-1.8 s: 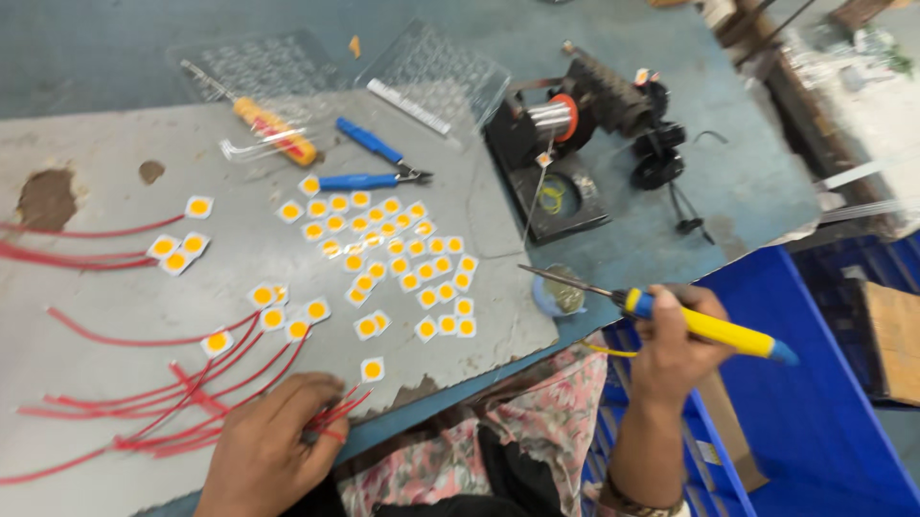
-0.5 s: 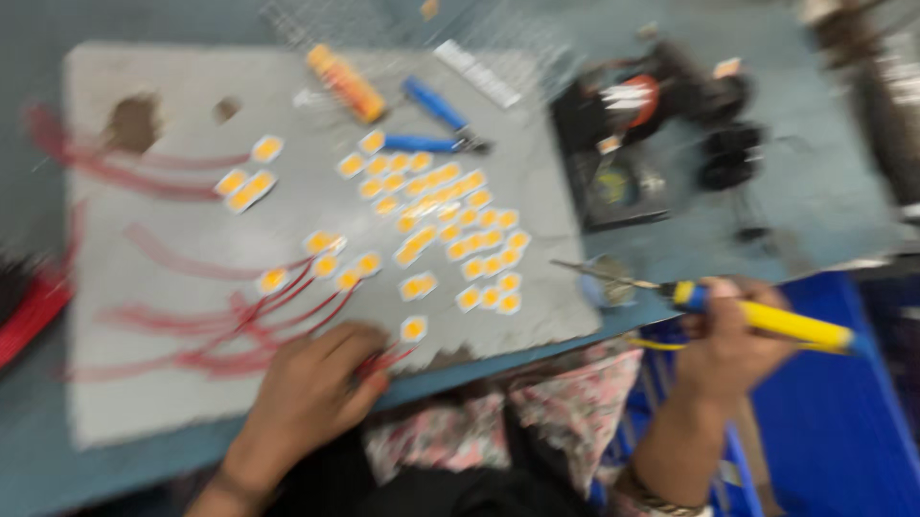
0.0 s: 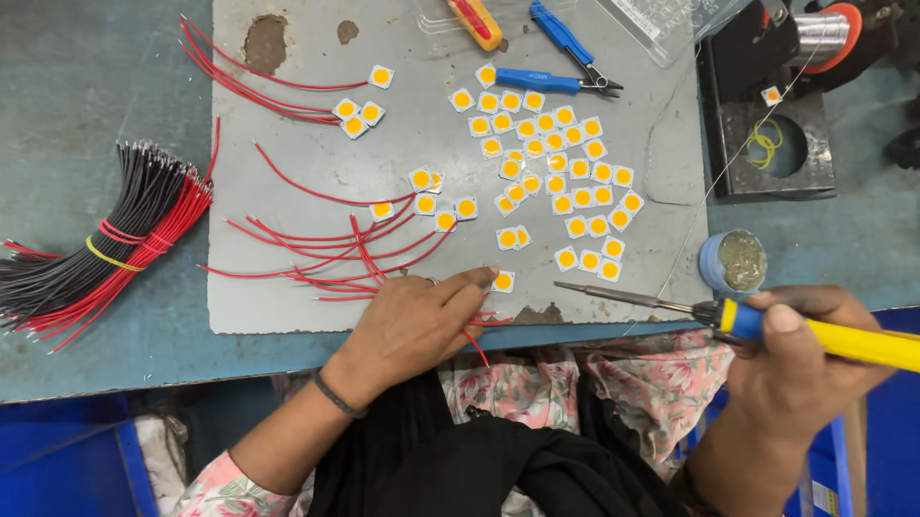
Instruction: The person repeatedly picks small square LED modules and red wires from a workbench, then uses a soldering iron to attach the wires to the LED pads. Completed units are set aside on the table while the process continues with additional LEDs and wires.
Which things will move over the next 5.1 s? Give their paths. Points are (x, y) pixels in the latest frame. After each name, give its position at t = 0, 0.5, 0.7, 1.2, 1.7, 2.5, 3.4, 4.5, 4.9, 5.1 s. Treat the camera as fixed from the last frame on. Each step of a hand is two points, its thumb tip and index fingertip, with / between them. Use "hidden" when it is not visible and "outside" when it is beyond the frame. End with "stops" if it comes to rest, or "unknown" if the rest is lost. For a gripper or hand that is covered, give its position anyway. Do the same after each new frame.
yellow and blue soldering iron: (755, 322) (664, 316) (654, 315) (659, 325) (647, 315) (649, 314) (649, 315) (654, 308) (664, 313) (673, 312)
right hand: (783, 319)/(784, 326) (651, 302)/(655, 295) (640, 300)/(643, 290) (630, 311)/(644, 305) (621, 301)/(634, 293) (625, 301)/(634, 294) (626, 301)/(634, 294) (632, 294)/(637, 288) (637, 297)/(646, 293) (649, 298)/(657, 291)

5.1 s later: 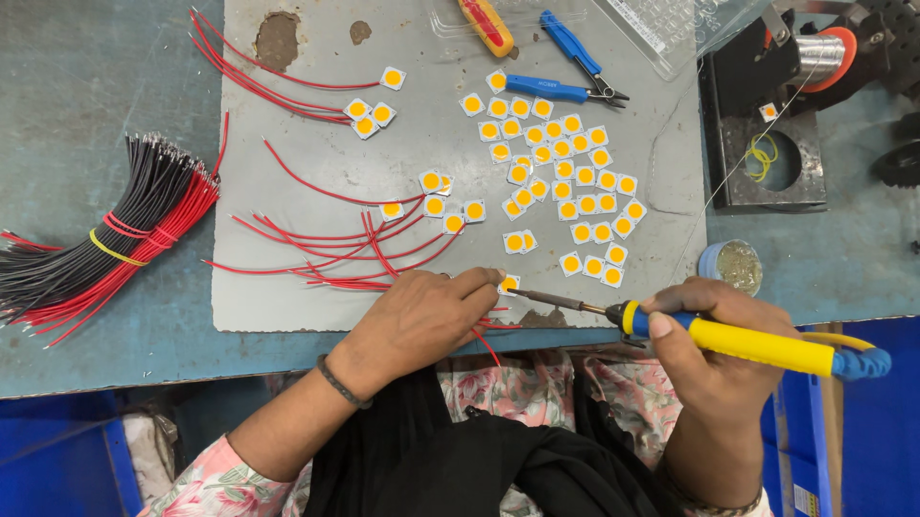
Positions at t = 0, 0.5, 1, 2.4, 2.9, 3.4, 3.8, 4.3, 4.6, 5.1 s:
yellow and blue soldering iron: (676, 327) (654, 261) (517, 276) (594, 310) (691, 379) (655, 378) (672, 378) (655, 375) (654, 380) (647, 378)
square white and yellow LED module: (509, 284) (476, 254) (441, 251) (458, 235) stops
square white and yellow LED module: (513, 243) (513, 243) hidden (507, 317) stops
small bunch of red wires: (414, 297) (377, 281) (339, 307) (419, 329) stops
left hand: (479, 322)/(478, 299) (450, 294)/(442, 280) (410, 295)/(408, 276) (480, 357)/(480, 330) (478, 347)/(484, 326) (480, 347)/(477, 335) (482, 350)/(478, 334) (481, 355)/(477, 335) stops
right hand: (654, 314)/(661, 307) (633, 277)/(639, 236) (500, 311)/(488, 289) (560, 326)/(574, 301) (700, 377)/(704, 362) (643, 373)/(649, 359) (661, 375)/(663, 357) (635, 369)/(642, 355) (635, 377)/(641, 360) (623, 377)/(632, 355)

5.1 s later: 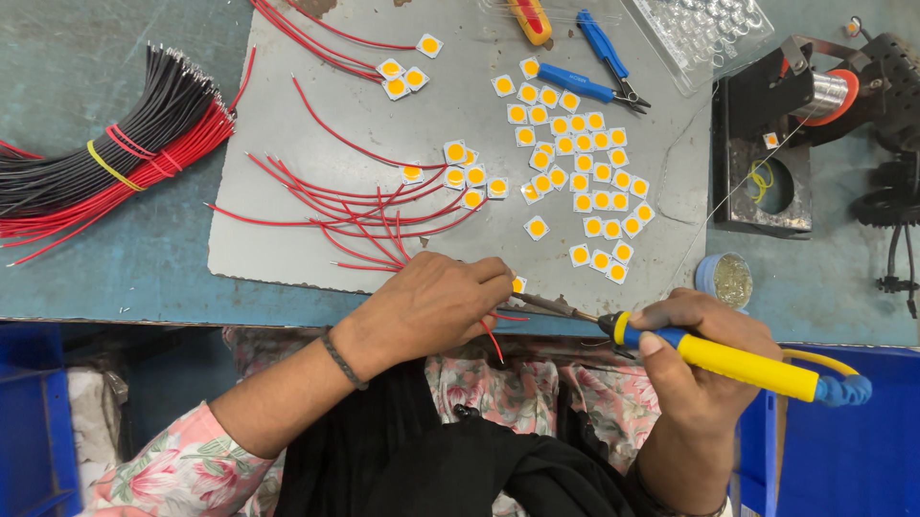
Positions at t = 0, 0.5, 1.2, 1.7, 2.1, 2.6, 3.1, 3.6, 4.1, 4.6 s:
yellow and blue soldering iron: (664, 340) (690, 343) (581, 231) (575, 260) (572, 264) (570, 264) (568, 267) (688, 355) (718, 372) (715, 305)
square white and yellow LED module: (536, 227) (536, 227) (530, 231) (518, 283) (513, 287) (510, 286) (505, 288) stops
small bunch of red wires: (425, 283) (426, 283) (378, 258) (429, 285) (419, 283) (423, 288) (419, 290) (407, 327) (406, 327) (398, 297)
left hand: (488, 320)/(488, 295) (490, 319)/(490, 296) (463, 245)/(464, 216) (488, 294)/(489, 271) (484, 308)/(485, 290) (496, 316)/(492, 299) (499, 316)/(496, 294) (486, 344)/(487, 326) (487, 344)/(486, 325) (474, 326)/(476, 296)
right hand: (642, 336)/(650, 319) (677, 339)/(680, 326) (550, 258)/(563, 225) (522, 295)/(554, 267) (525, 289)/(553, 268) (524, 296)/(550, 268) (527, 302)/(549, 271) (629, 370)/(676, 350) (691, 401)/(727, 363) (725, 348)/(737, 281)

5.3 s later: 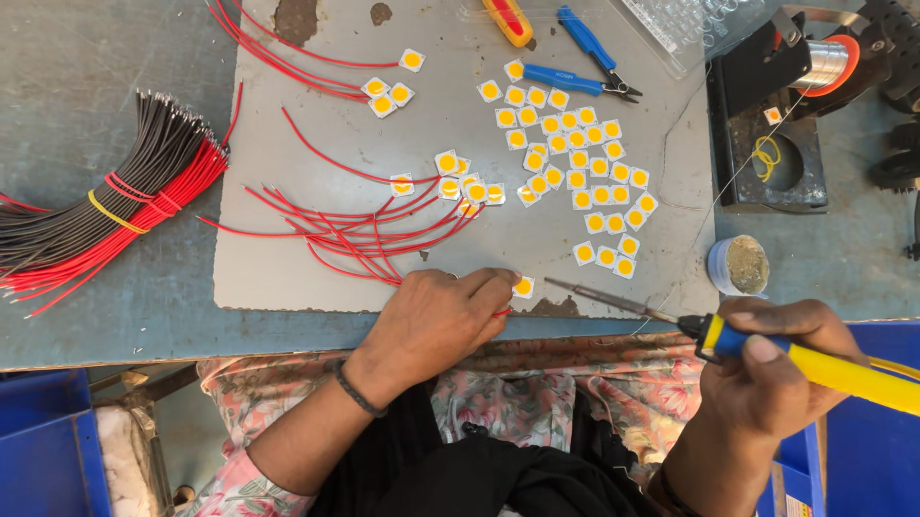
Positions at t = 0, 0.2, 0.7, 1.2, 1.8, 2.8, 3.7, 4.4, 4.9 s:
yellow and blue soldering iron: (745, 346) (723, 347) (693, 343) (690, 345) (689, 348) (726, 337) (699, 282) (564, 295) (504, 217)
square white and yellow LED module: (523, 287) (523, 287) (523, 287) (523, 287) (523, 287) (523, 287) (508, 218) (500, 307) (461, 212)
small bunch of red wires: (424, 294) (427, 295) (428, 299) (428, 299) (434, 301) (428, 284) (415, 221) (381, 233) outside
left hand: (501, 318)/(504, 282) (503, 322)/(508, 288) (504, 324)/(507, 292) (506, 322)/(500, 299) (507, 321)/(504, 302) (512, 311)/(509, 270) (495, 234)/(503, 224) (432, 198)/(440, 184) outside/(44, 439)
right hand: (771, 352)/(753, 338) (736, 351)/(725, 331) (683, 335)/(681, 328) (681, 337)/(676, 329) (672, 342)/(672, 330) (740, 341)/(731, 324) (691, 309)/(704, 273) (511, 331)/(537, 305) (464, 259)/(478, 226)

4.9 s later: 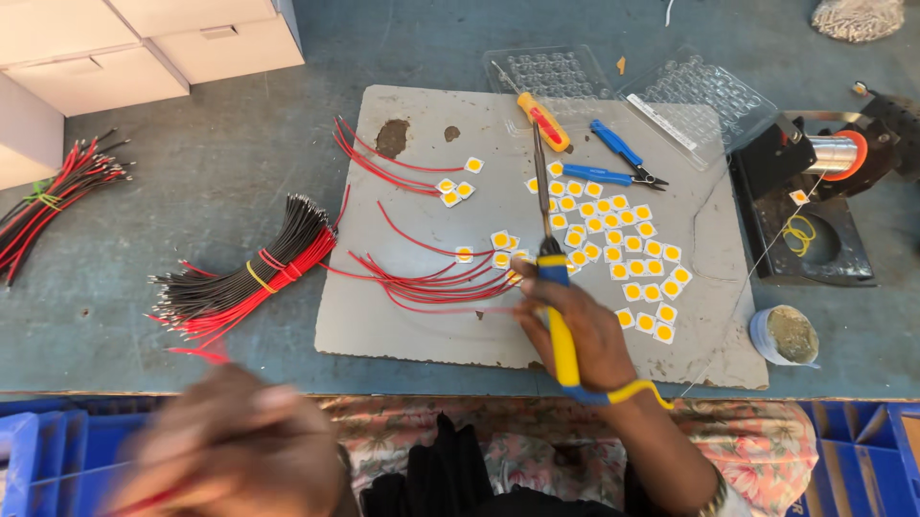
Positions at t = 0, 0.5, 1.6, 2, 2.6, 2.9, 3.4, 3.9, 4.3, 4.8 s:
yellow and blue soldering iron: (553, 276) (672, 296) (635, 321) (637, 328) (787, 393) (775, 427) (761, 421) (787, 419) (796, 382) (678, 335)
square white and yellow LED module: (624, 317) (624, 317) (590, 346) (591, 348) (594, 349) (594, 349) (594, 349) (594, 349) (594, 338) (568, 250)
square white and yellow LED module: (645, 323) (645, 323) (645, 323) (645, 323) (645, 323) (645, 323) (645, 323) (645, 323) (645, 323) (625, 329)
small bunch of red wires: (194, 431) (464, 347) (499, 344) (504, 351) (501, 352) (504, 353) (505, 350) (506, 348) (505, 342) (483, 312)
left hand: (190, 431)/(224, 414) (521, 343)/(517, 333) (562, 358)/(559, 345) (568, 371)/(557, 364) (569, 376)/(570, 355) (570, 376)/(573, 356) (569, 375)/(568, 360) (569, 372)/(569, 361) (571, 367)/(571, 350) (542, 324)/(546, 308)
right hand: (519, 313)/(531, 282) (607, 328)/(646, 294) (590, 357)/(617, 327) (593, 357)/(619, 332) (815, 416)/(799, 380) (789, 421)/(781, 409) (759, 408)/(756, 403) (788, 409)/(784, 400) (823, 396)/(804, 372) (657, 353)/(664, 339)

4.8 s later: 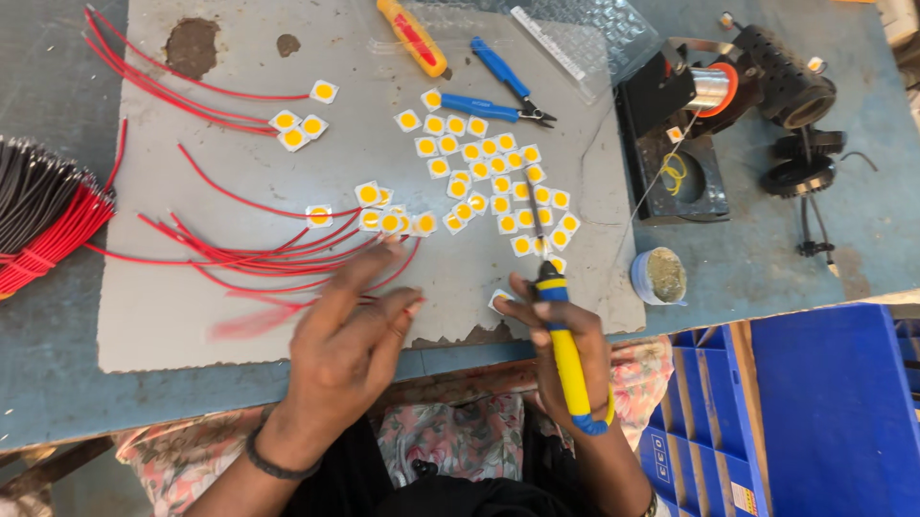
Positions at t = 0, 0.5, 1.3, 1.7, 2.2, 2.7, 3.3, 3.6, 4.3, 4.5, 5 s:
yellow and blue soldering iron: (555, 302) (530, 286) (520, 290) (617, 323) (642, 370) (627, 375) (641, 363) (630, 363) (646, 367) (653, 358) (639, 279)
square white and yellow LED module: (502, 302) (480, 307) (462, 315) stops
small bunch of red wires: (323, 309) (360, 322) (364, 317) (364, 319) (367, 320) (366, 317) (367, 315) (368, 316) (370, 316) (367, 315) (320, 315)
left hand: (404, 313)/(406, 294) (442, 339)/(433, 326) (449, 344)/(449, 321) (446, 342)/(448, 317) (448, 349)/(440, 332) (449, 345)/(440, 333) (451, 344)/(441, 335) (450, 344)/(440, 333) (451, 344)/(443, 334) (451, 345)/(445, 333) (423, 303)/(416, 279)
right hand: (535, 322)/(541, 307) (491, 314)/(516, 296) (475, 320)/(504, 306) (613, 355)/(630, 295) (637, 368)/(637, 349) (604, 374)/(601, 348) (627, 361)/(622, 337) (612, 366)/(609, 343) (625, 361)/(623, 333) (641, 356)/(638, 333) (607, 292)/(617, 273)

